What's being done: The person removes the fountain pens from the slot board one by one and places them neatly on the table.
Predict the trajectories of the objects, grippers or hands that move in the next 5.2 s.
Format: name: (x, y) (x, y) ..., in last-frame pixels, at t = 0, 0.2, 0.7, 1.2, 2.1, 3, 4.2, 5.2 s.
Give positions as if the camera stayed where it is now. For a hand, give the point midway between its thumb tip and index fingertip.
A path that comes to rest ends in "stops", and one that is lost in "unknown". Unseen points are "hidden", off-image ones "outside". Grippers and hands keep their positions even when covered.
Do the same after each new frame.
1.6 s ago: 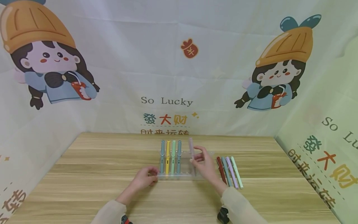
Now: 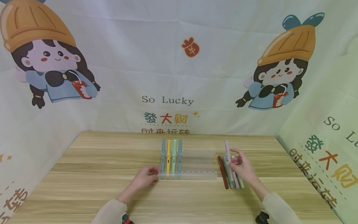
pale pink fountain pen: (229, 159) (233, 160) (242, 166) (244, 171) stops
right hand: (221, 153) (226, 154) (233, 159) (234, 162) (234, 165) (232, 162) (203, 160) (181, 153)

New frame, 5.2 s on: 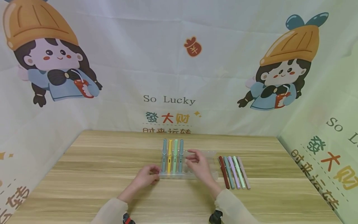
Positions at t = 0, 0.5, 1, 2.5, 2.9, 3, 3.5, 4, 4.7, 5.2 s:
blue-grey fountain pen: (181, 156) (181, 156) (181, 156) (191, 155) (198, 157) (200, 158) (209, 159) (221, 160) (238, 164) (247, 168)
right hand: (182, 152) (179, 151) (178, 151) (186, 147) (192, 149) (194, 149) (203, 150) (214, 152) (230, 155) (237, 158)

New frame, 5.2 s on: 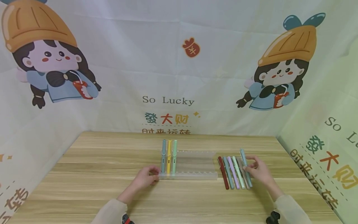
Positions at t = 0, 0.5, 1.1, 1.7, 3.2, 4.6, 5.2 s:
right hand: (236, 159) (239, 162) (239, 164) (239, 163) (209, 159) (178, 153) (173, 152)

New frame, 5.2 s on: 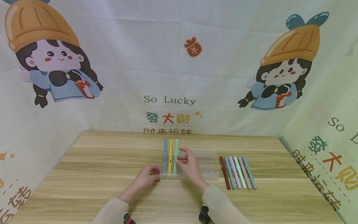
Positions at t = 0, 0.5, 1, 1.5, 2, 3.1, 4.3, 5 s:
mint green fountain pen: (176, 156) (176, 156) (177, 154) (183, 155) (192, 156) (219, 159) (248, 161) (256, 168)
right hand: (174, 152) (173, 151) (175, 148) (180, 148) (188, 149) (212, 152) (238, 152) (245, 160)

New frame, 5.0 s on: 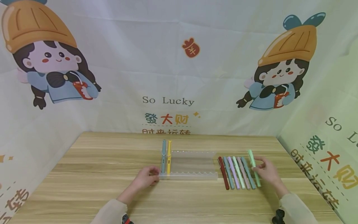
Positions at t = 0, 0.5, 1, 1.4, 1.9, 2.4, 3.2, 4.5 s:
right hand: (244, 160) (244, 163) (243, 164) (243, 164) (243, 162) (230, 160) (210, 161) (180, 159)

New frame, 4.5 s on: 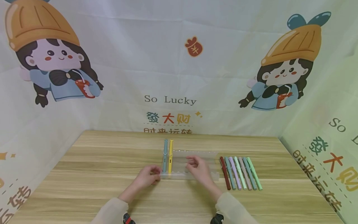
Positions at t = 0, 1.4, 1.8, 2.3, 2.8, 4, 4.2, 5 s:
yellow fountain pen: (171, 156) (171, 156) (171, 156) (171, 156) (172, 154) (198, 157) (204, 158) (227, 161)
right hand: (182, 158) (170, 154) (168, 154) (168, 154) (169, 150) (193, 153) (198, 154) (220, 156)

